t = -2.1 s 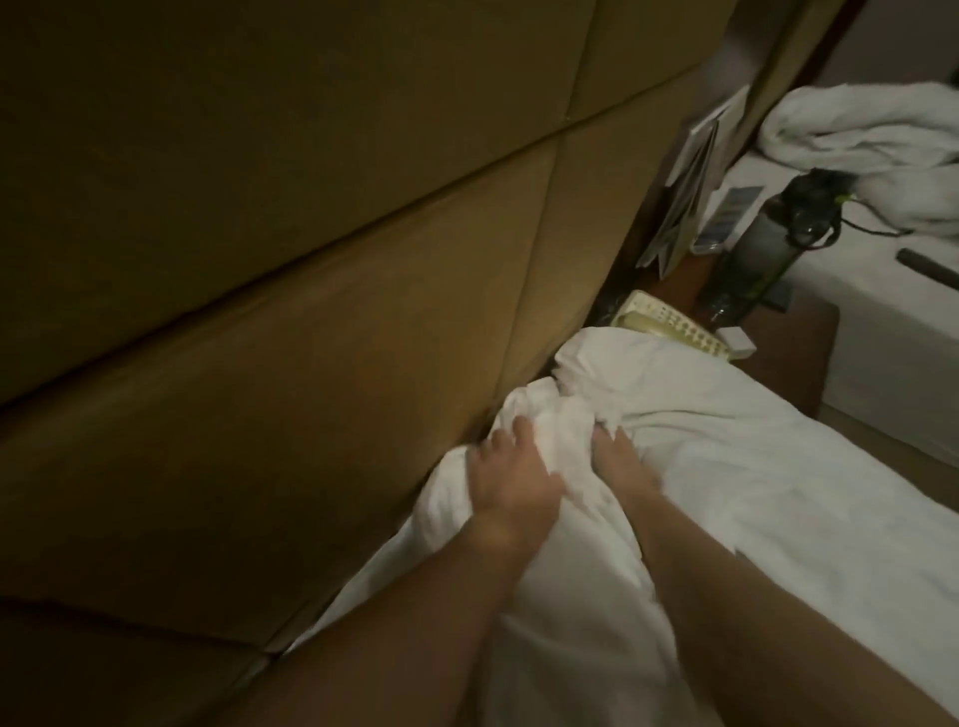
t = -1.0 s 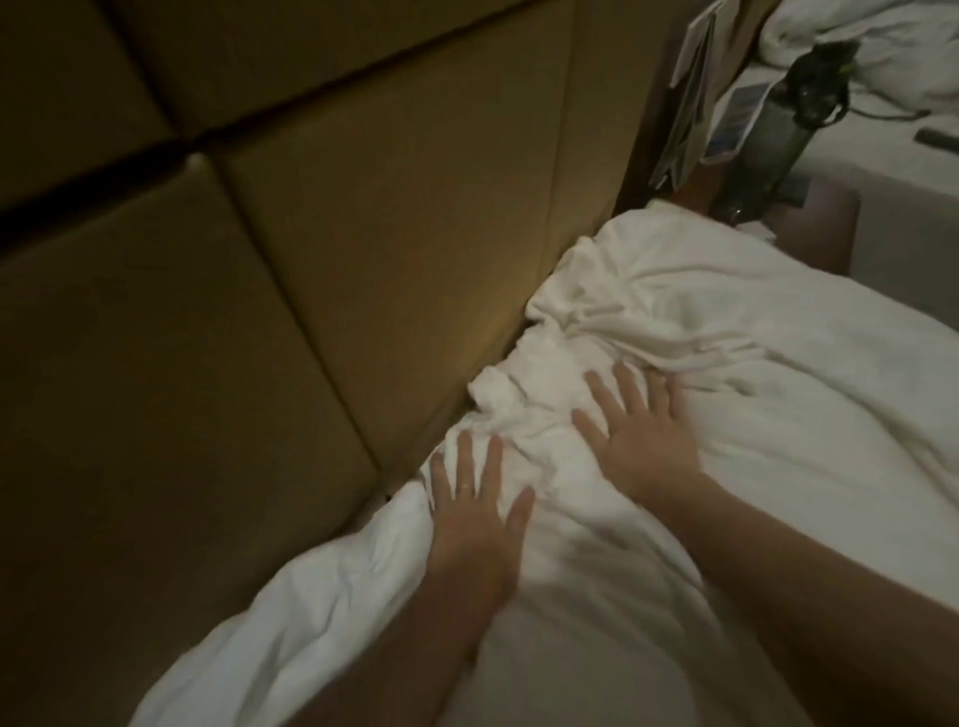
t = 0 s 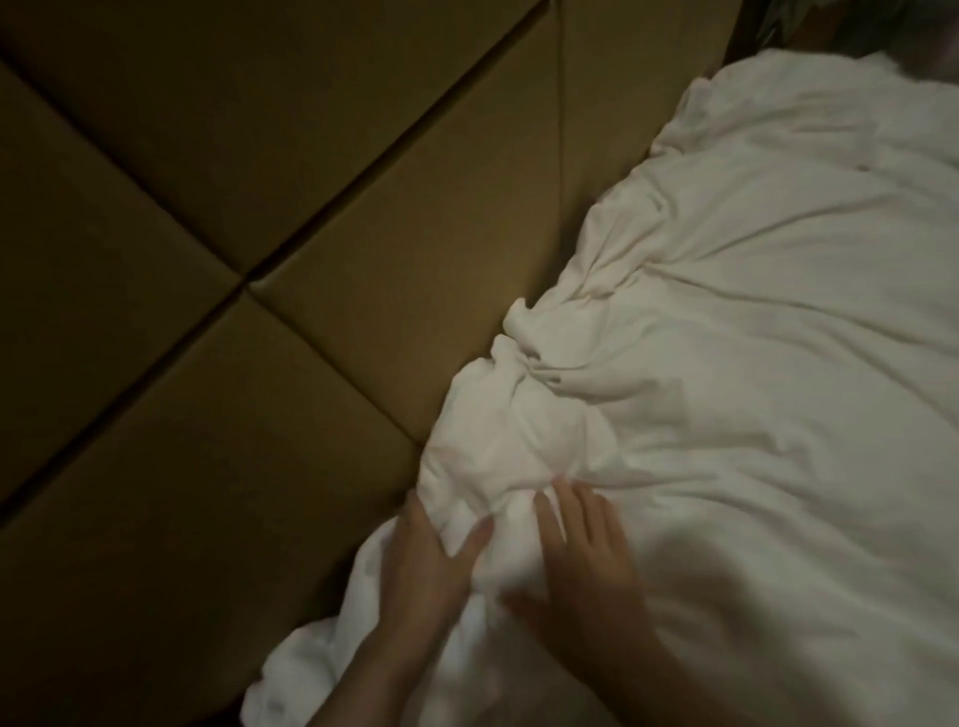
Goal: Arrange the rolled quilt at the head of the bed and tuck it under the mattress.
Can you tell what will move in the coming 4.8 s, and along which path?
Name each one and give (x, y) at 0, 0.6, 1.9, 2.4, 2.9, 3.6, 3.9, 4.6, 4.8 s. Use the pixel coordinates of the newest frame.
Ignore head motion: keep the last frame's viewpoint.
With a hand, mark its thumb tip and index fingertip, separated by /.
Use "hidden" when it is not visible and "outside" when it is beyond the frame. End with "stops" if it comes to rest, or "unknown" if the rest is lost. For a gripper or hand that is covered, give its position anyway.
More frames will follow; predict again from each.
white quilt: (734, 390) (704, 577) outside outside hidden hidden hidden hidden hidden
left hand: (493, 519)/(436, 491) (369, 659)/(348, 601) outside outside unknown
right hand: (521, 571)/(553, 508) (442, 656)/(466, 605) outside outside unknown

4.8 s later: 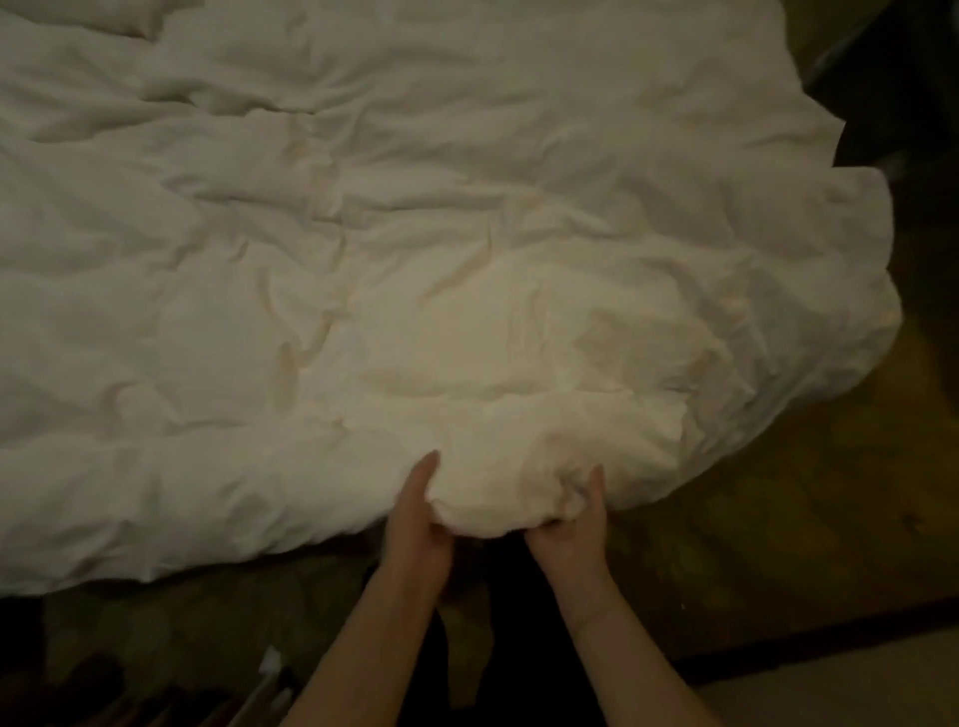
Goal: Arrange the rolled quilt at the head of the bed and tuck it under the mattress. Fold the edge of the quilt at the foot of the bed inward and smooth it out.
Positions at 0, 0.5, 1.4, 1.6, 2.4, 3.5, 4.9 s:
white quilt: (390, 240) (478, 234) (620, 200) (628, 214) (642, 207) (208, 161) (208, 161)
left hand: (435, 454)/(454, 446) (586, 462)/(599, 470) (793, 401)/(808, 402) (802, 376)/(807, 371) (839, 452)/(810, 458) unknown
right hand: (588, 459)/(549, 450) (660, 450)/(662, 453) (910, 400)/(882, 417) (909, 337)/(924, 358) (948, 247)/(934, 242) unknown

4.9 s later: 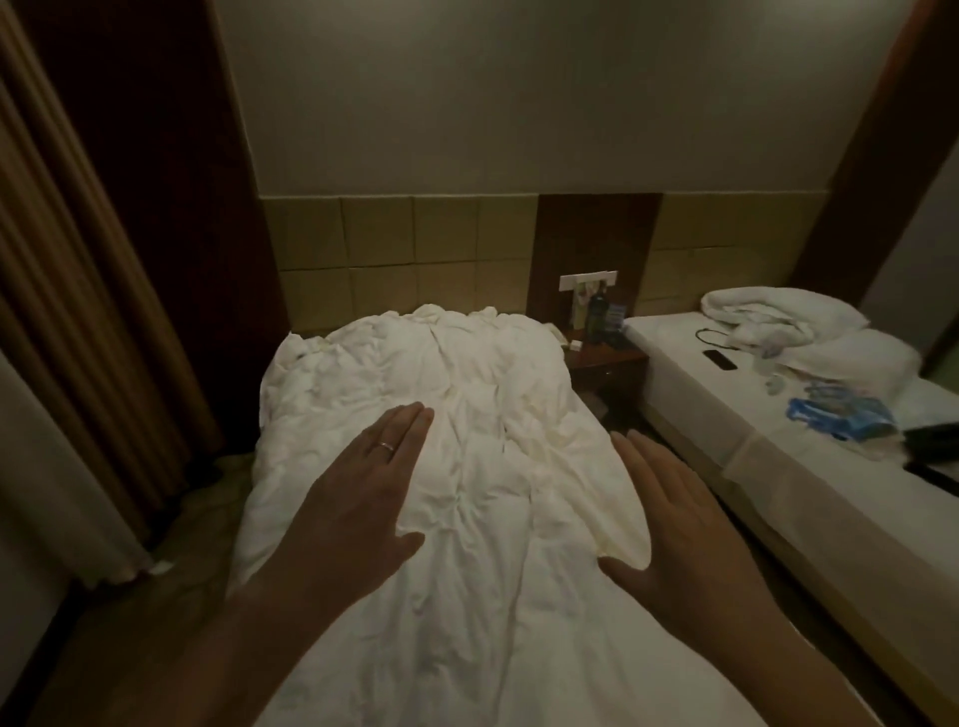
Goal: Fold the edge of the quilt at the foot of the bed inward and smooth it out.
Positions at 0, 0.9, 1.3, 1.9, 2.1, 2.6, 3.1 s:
left hand: (431, 550)/(425, 414) (714, 487)/(697, 382) (803, 458)/(788, 363) (861, 449)/(847, 378) (871, 445)/(861, 373) (808, 369)/(795, 318) (714, 326)/(695, 292)
right hand: (574, 552)/(622, 424) (840, 501)/(842, 391) (944, 466)/outside (886, 436)/(882, 355) (879, 422)/(889, 343) (828, 347)/(824, 291) (731, 311)/(719, 274)

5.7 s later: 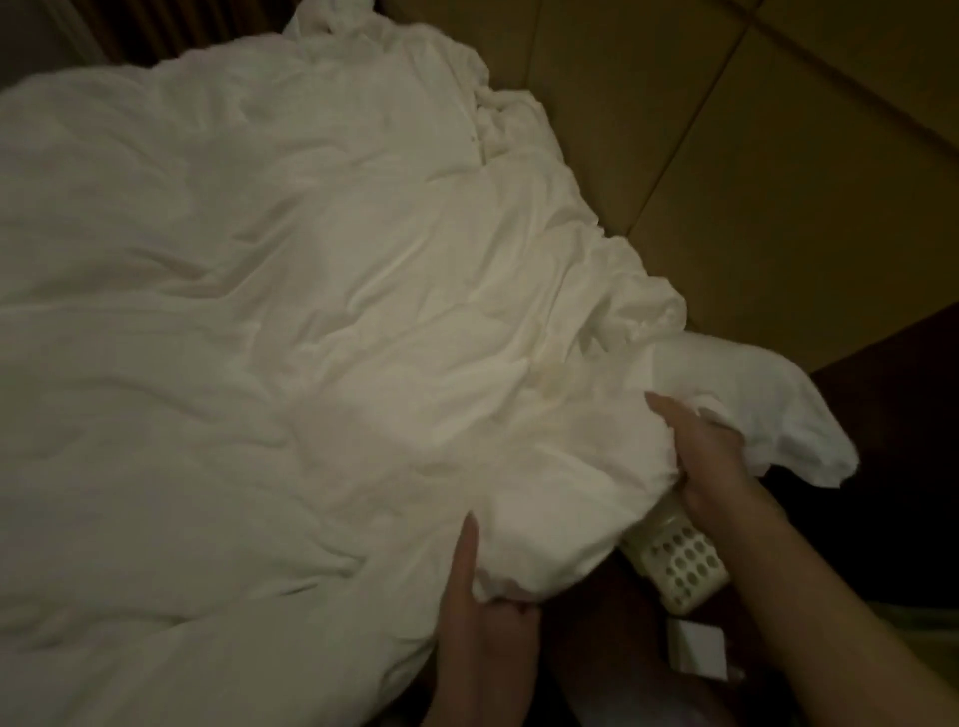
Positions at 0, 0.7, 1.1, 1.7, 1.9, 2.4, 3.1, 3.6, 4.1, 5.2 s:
white quilt: (285, 345) (268, 384) (231, 428) (170, 457) (134, 464) (71, 470) (2, 476) outside outside outside
left hand: (372, 469)/(388, 478) (443, 603)/(476, 587) (286, 712)/(340, 672) outside outside outside outside unknown
right hand: (643, 390)/(650, 393) (681, 501)/(659, 493) (556, 614)/(547, 586) outside/(422, 725) outside outside outside outside outside unknown

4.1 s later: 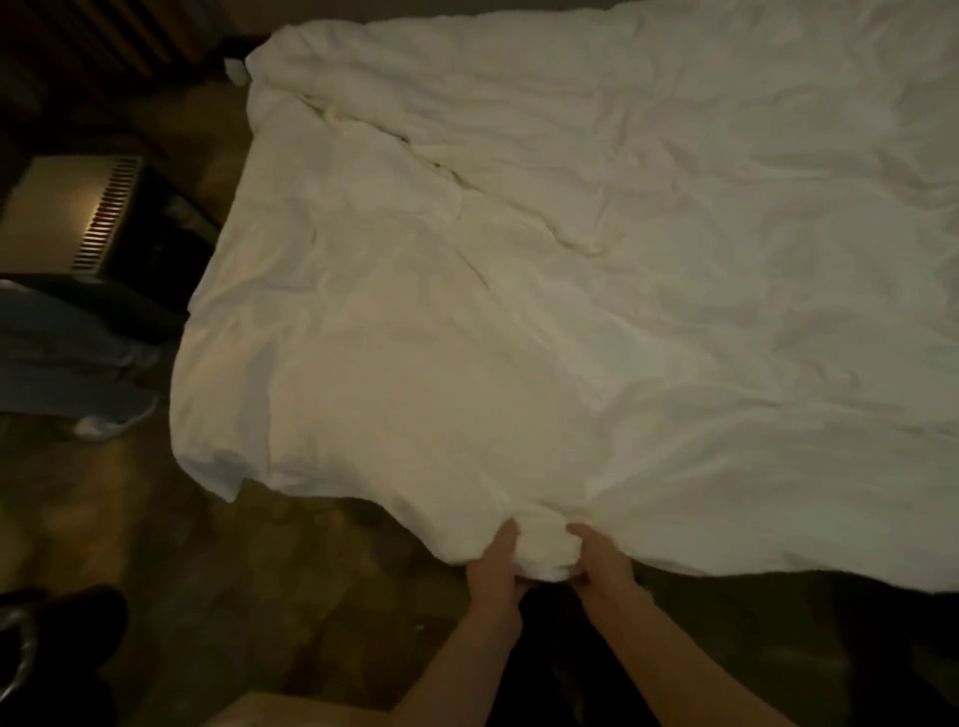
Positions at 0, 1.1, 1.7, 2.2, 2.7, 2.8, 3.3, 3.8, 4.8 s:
white quilt: (614, 277) (450, 272) (334, 265) (329, 267) (292, 211) (274, 190) (322, 143) (361, 139) (352, 147)
left hand: (520, 513)/(509, 518) (294, 444)/(306, 458) (152, 396)/(188, 408) (131, 415)/(154, 449) (143, 362)/(89, 328) (148, 300)/(107, 259) (217, 211)/(230, 203) (279, 163)/(272, 170) (272, 175)/(272, 162)
right hand: (565, 523)/(559, 522) (455, 475)/(449, 470) (293, 419)/(317, 417) (265, 445)/(289, 463) (309, 349)/(307, 350) (313, 340)/(319, 341) (293, 202)/(319, 214) (353, 173)/(380, 189) (340, 180)/(367, 181)

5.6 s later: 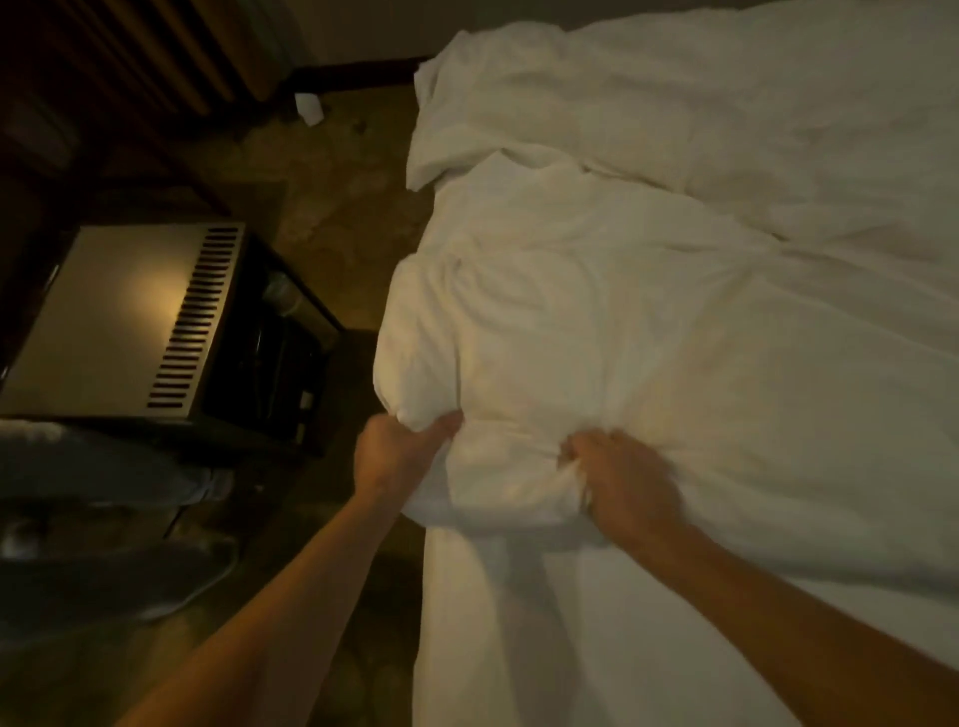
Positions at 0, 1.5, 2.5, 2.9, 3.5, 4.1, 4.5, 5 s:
white quilt: (689, 300) (896, 294) outside outside outside outside outside outside
left hand: (462, 407)/(410, 418) (733, 399)/(694, 354) outside/(953, 402) outside outside outside outside outside
right hand: (581, 495)/(569, 460) (912, 428)/(913, 375) outside outside outside outside outside outside

